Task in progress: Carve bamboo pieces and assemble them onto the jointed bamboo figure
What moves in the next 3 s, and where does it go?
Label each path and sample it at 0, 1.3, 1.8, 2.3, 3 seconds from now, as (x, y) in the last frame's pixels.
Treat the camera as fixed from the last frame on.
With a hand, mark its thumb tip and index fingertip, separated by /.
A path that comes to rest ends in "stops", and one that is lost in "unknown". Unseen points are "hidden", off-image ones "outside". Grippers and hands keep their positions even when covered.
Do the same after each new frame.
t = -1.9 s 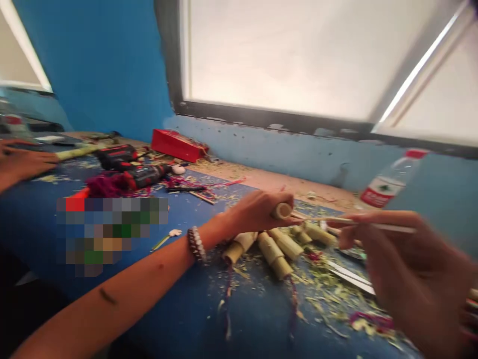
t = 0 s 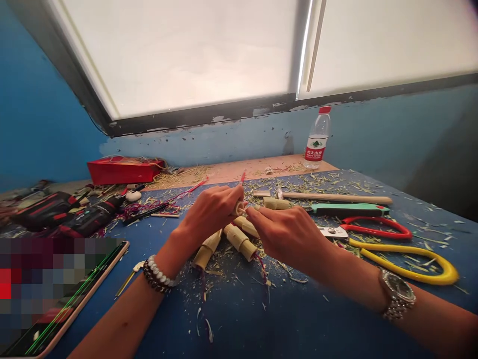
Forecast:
short hollow bamboo tube: (241, 208) (235, 205) (234, 201) (240, 204) (230, 201)
left hand: (237, 200)/(236, 204) (237, 203)/(234, 199) (233, 198)/(233, 192) (228, 198)/(235, 198) (238, 192)/(229, 200)

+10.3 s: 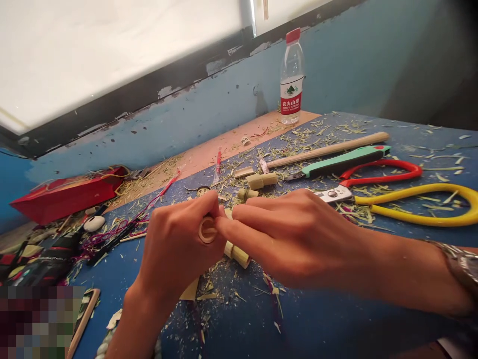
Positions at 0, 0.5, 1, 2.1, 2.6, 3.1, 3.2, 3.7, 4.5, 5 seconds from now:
short hollow bamboo tube: (208, 229) (212, 229) (210, 227) (200, 225) (205, 233) (213, 236) (216, 235) (213, 235) (215, 230) (193, 221)
thin bamboo stick: (211, 230) (215, 232) hidden (214, 220) (218, 226) (227, 213) (228, 213) (223, 229) (212, 217) (205, 209)
left hand: (209, 221)/(208, 235) (210, 219)/(215, 232) (211, 210)/(209, 231) (218, 218)/(210, 219) (219, 221)/(213, 235) (218, 222)/(211, 240) (223, 224)/(215, 239) (227, 231)/(215, 242) (217, 218)/(215, 233) (213, 199)/(194, 220)
right hand: (242, 228)/(239, 246) (246, 230)/(244, 244) (234, 229)/(233, 233) (248, 220)/(245, 236) (243, 247)/(261, 261) (238, 243)/(260, 256) (241, 240)/(257, 248) (241, 235)/(260, 248) (241, 238)/(245, 251) (214, 210)/(230, 230)

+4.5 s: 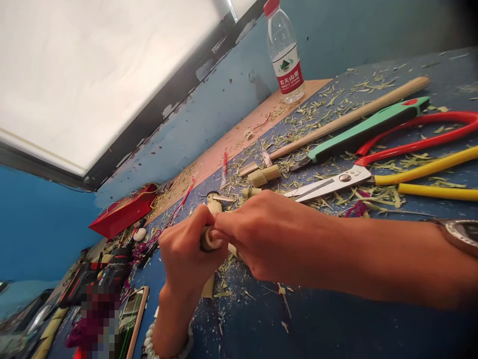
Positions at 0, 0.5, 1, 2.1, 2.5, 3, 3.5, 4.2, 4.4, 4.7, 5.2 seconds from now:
short hollow bamboo tube: (211, 237) (191, 232) (187, 252) (204, 237) (195, 234) (162, 208) (158, 216) (158, 232) (167, 234) (172, 239) (177, 242)
thin bamboo stick: (203, 227) (195, 221) (196, 247) (207, 239) (199, 234) (179, 180) (147, 204) (124, 238) (140, 237) (134, 253) (138, 258)
left hand: (214, 225)/(210, 241) (206, 209)/(191, 231) (208, 219)/(194, 246) (214, 217)/(205, 239) (215, 212)/(200, 227) (178, 211)/(159, 203) (171, 214)/(147, 212) (164, 219)/(161, 231) (174, 223)/(170, 232) (178, 231)/(176, 238) (187, 236)/(181, 242)
right hand: (237, 242)/(240, 255) (201, 222)/(221, 237) (213, 244)/(222, 260) (224, 249)/(234, 266) (210, 236)/(229, 256) (194, 190)/(178, 183) (142, 206)/(153, 205) (140, 235)/(150, 261) (162, 232)/(165, 260) (156, 235)/(156, 268) (157, 244)/(153, 273)

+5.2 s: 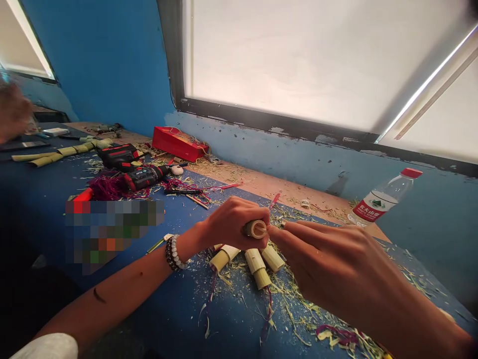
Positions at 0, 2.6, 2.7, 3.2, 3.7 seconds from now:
short hollow bamboo tube: (256, 229) (250, 212) (246, 217) (250, 220) (250, 217)
thin bamboo stick: (265, 229) (260, 216) (258, 220) (259, 222) (261, 217)
left hand: (267, 235)/(260, 233) (267, 219)/(250, 219) (264, 213)/(248, 217) (269, 217)/(251, 220) (268, 217)/(253, 220)
right hand: (297, 243)/(274, 248) (289, 228)/(272, 235) (283, 225)/(271, 236) (268, 225)/(282, 251) (272, 223)/(282, 245)

